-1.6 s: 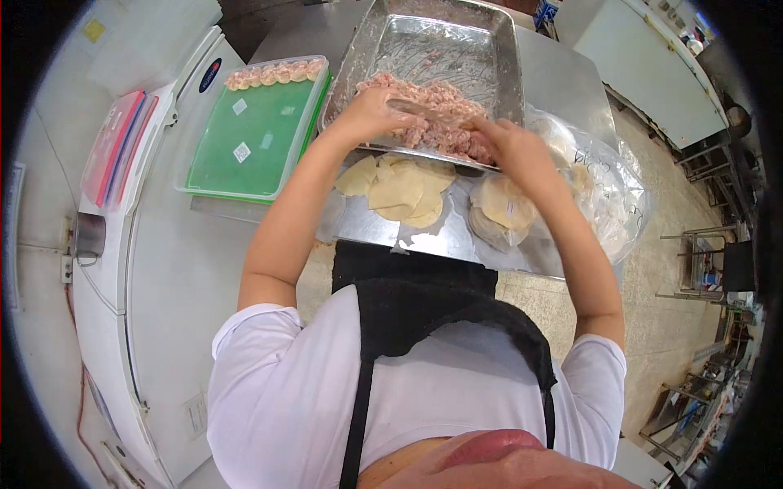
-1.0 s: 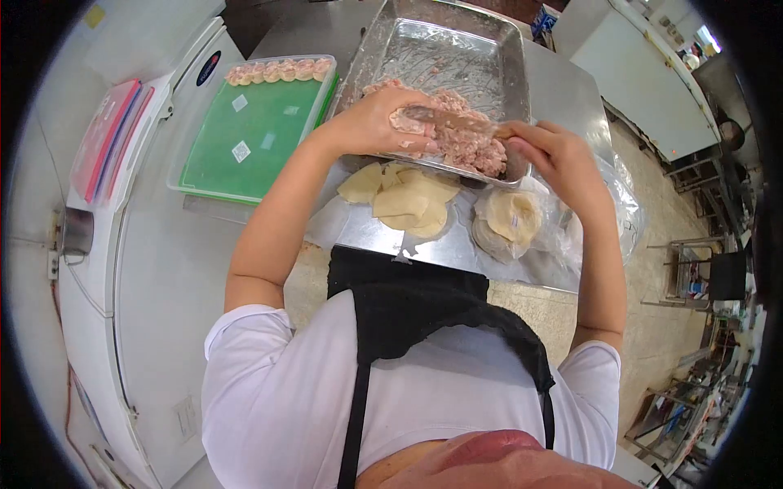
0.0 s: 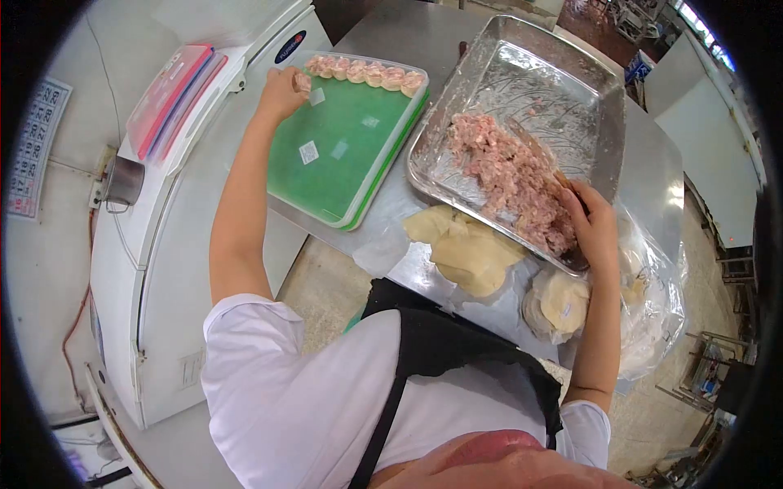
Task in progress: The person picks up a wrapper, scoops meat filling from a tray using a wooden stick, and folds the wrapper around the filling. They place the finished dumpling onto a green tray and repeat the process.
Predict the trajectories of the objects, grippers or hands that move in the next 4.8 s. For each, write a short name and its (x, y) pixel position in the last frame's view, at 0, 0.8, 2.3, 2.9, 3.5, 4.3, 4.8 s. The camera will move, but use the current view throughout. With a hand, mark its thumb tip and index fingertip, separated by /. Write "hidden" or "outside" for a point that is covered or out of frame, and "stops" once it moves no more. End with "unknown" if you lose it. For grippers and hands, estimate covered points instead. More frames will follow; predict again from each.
flat wooden stick: (544, 159) (546, 159) hidden hidden hidden (548, 190) (544, 200)
dumpling wrapper with meat filling: (301, 83) (305, 66) stops
dumpling wrapper with meat filling: hidden hidden (468, 259) (464, 236) (388, 150) (510, 163) (506, 159)
left hand: (306, 89)/(298, 70) (301, 64)/(303, 35) (468, 263)/(474, 248) (448, 214)/(457, 208) (374, 140)/(394, 125) (460, 105)/(522, 119) (465, 97)/(512, 121)
right hand: (567, 190)/(568, 179) (565, 191)/(567, 184) (562, 250)/(568, 250) (551, 235)/(560, 232) (527, 238)/(528, 240) (556, 219)/(555, 202) (578, 252)/(581, 237)

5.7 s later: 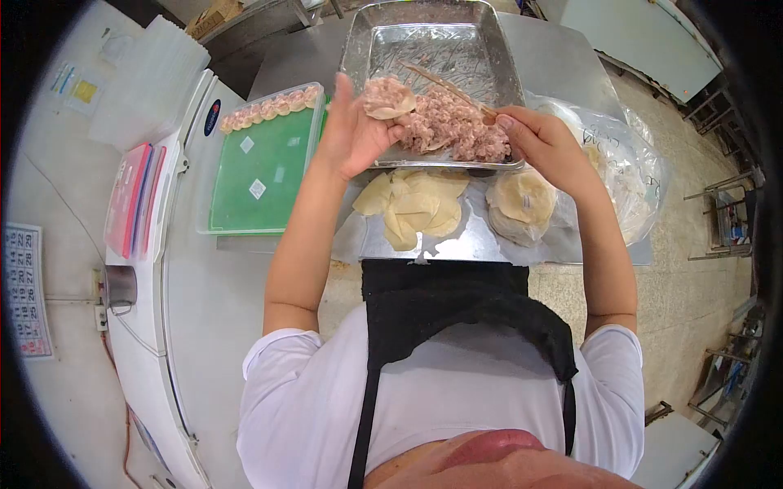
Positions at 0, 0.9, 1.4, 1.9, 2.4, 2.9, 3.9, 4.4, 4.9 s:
flat wooden stick: (450, 88) (436, 120) (434, 101) (441, 79) (439, 108) (432, 146) (414, 106) (406, 132) (414, 99)
dumpling wrapper with meat filling: (388, 99) (385, 111) (361, 108) (393, 114) (370, 117) (397, 150) (373, 120) (366, 132) (358, 124)
left hand: (357, 78)/(399, 83) (339, 83)/(383, 82) (364, 107)/(368, 81) (409, 126)/(395, 76) (404, 129)/(396, 73) (415, 169)/(418, 143) (394, 129)/(386, 101) (391, 145)/(389, 118) (394, 136)/(382, 113)
right hand: (501, 119)/(491, 118) (478, 127)/(475, 116) (476, 107)/(482, 115) (492, 106)/(489, 93) (497, 123)/(491, 121) (469, 146)/(461, 136) (472, 125)/(465, 112) (460, 131)/(452, 119) (467, 117)/(465, 104)

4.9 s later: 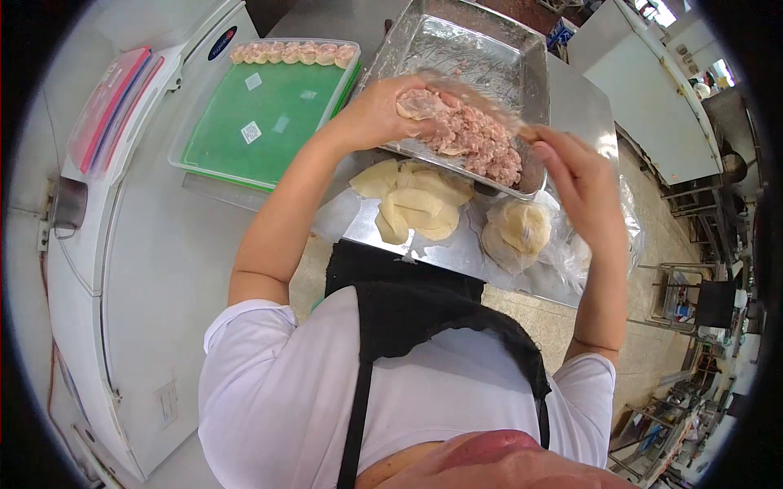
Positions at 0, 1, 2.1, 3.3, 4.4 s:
flat wooden stick: (486, 106) (486, 96) (499, 165) (503, 164) (475, 119)
dumpling wrapper with meat filling: (417, 104) (333, 66) (340, 68) stops
dumpling wrapper with meat filling: hidden hidden (418, 192) (393, 131) (411, 113)
left hand: (444, 130)/(438, 103) (331, 74)/(332, 28) (413, 203)/(418, 184) (398, 131)/(406, 124) (376, 85)/(405, 79)
right hand: (532, 146)/(528, 132) (517, 125)/(516, 123) (536, 166)/(542, 164) (529, 168)/(542, 168) (493, 141)/(489, 154)

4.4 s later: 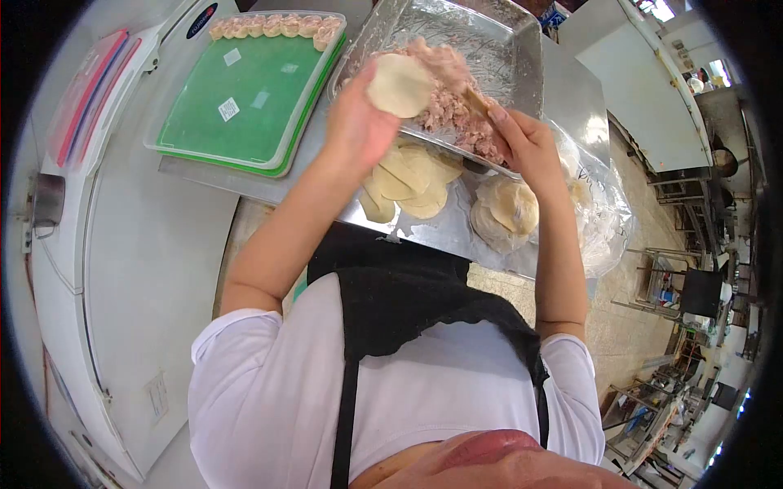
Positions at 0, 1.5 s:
dumpling wrapper with meat filling: (400, 84) (425, 89)
left hand: (362, 55)/(394, 49) (448, 110)/(442, 97)
right hand: (487, 116)/(481, 129) (507, 136)/(501, 118)

